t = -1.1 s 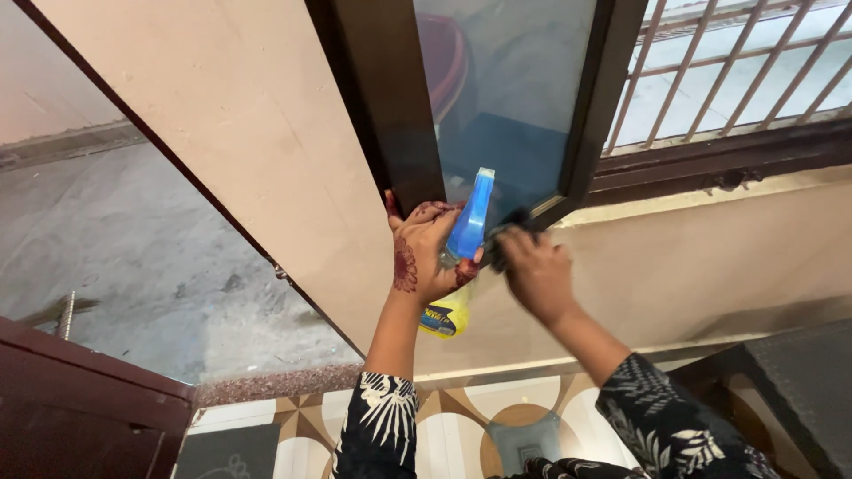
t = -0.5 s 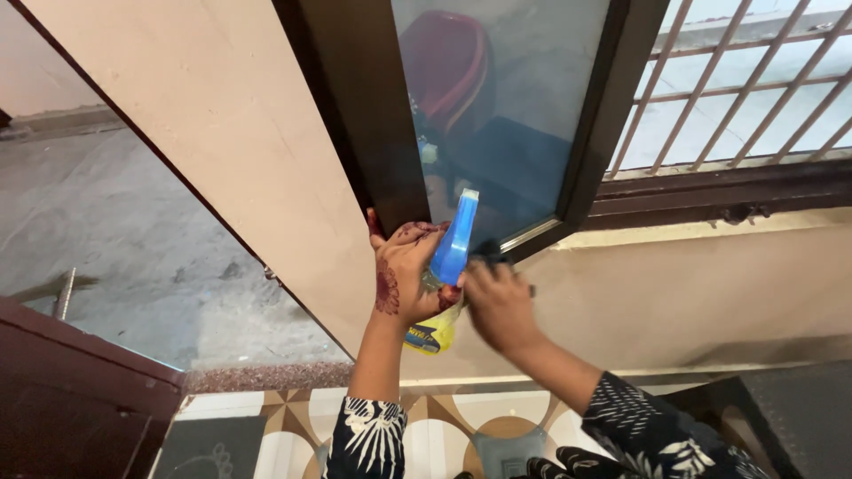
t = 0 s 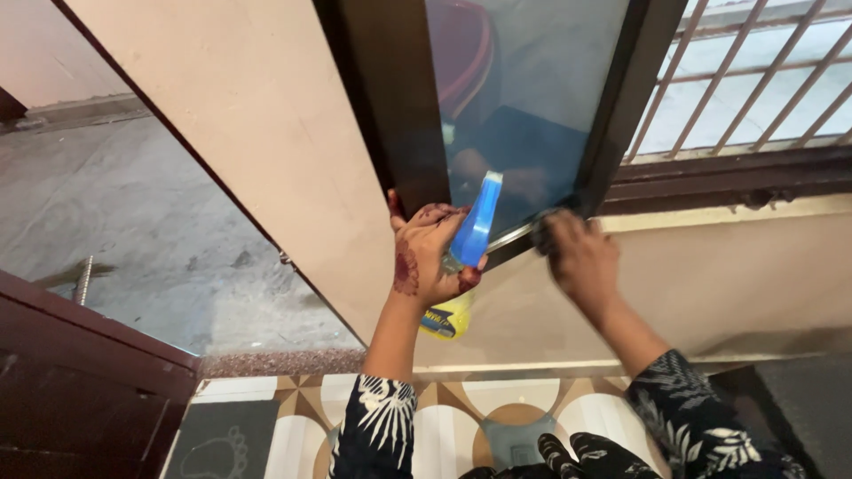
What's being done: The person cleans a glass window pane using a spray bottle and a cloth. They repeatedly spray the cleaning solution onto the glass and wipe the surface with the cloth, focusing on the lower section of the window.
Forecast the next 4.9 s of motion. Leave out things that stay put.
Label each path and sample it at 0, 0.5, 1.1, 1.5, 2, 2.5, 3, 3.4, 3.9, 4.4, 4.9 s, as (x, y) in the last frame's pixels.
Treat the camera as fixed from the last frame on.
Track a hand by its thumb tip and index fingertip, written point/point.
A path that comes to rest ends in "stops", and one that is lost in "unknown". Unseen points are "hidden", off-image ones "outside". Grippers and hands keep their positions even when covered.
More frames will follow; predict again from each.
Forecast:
yellow spray bottle with blue nozzle: (459, 269) (459, 272) (469, 263) (466, 268) (460, 270) (476, 266) (486, 259) (486, 263) stops
dark grey cloth: (552, 230) (503, 257) (655, 89) (613, 146) (517, 249) (579, 227) (515, 248) (590, 227) (506, 256) (579, 222) (514, 252)
left hand: (487, 257)/(471, 215) (487, 263)/(472, 218) (493, 259)/(476, 220) (490, 264)/(475, 219) (486, 261)/(472, 214) (502, 253)/(481, 213) (504, 238)/(479, 206) (506, 246)/(482, 207) (506, 255)/(481, 214) stops
right hand: (553, 251)/(547, 217) (485, 291)/(478, 271) (620, 134)/(668, 81) (578, 178)/(613, 135) (502, 287)/(511, 245) (580, 254)/(577, 212) (514, 293)/(498, 255) (594, 251)/(587, 213) (490, 292)/(481, 268) (573, 247)/(572, 210) (510, 290)/(498, 254)

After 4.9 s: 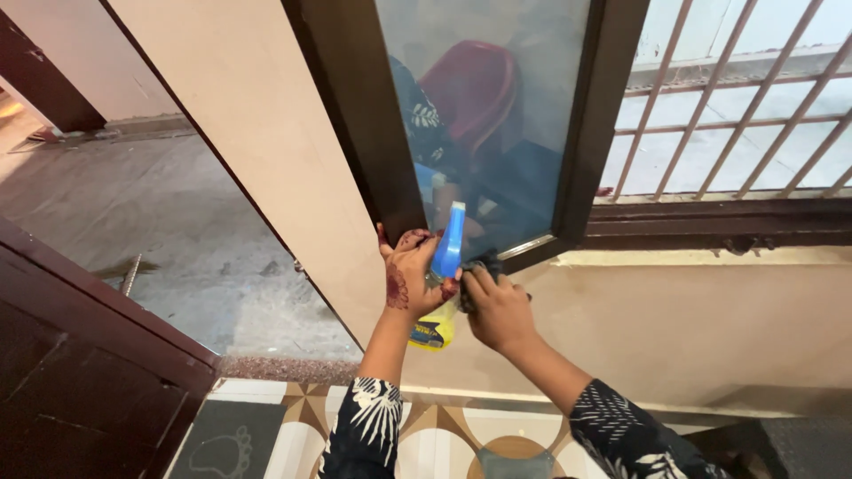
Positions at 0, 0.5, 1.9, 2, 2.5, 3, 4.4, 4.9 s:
dark grey cloth: (482, 274) (550, 251) (569, 194) (555, 220) (475, 276) (544, 203) (528, 256) (473, 270)
right hand: (476, 309)/(466, 274) (546, 274)/(546, 240) (538, 229)/(558, 181) (534, 252)/(552, 208) (469, 311)/(460, 285) (539, 230)/(540, 188) (540, 268)/(519, 245) (462, 299)/(452, 277)

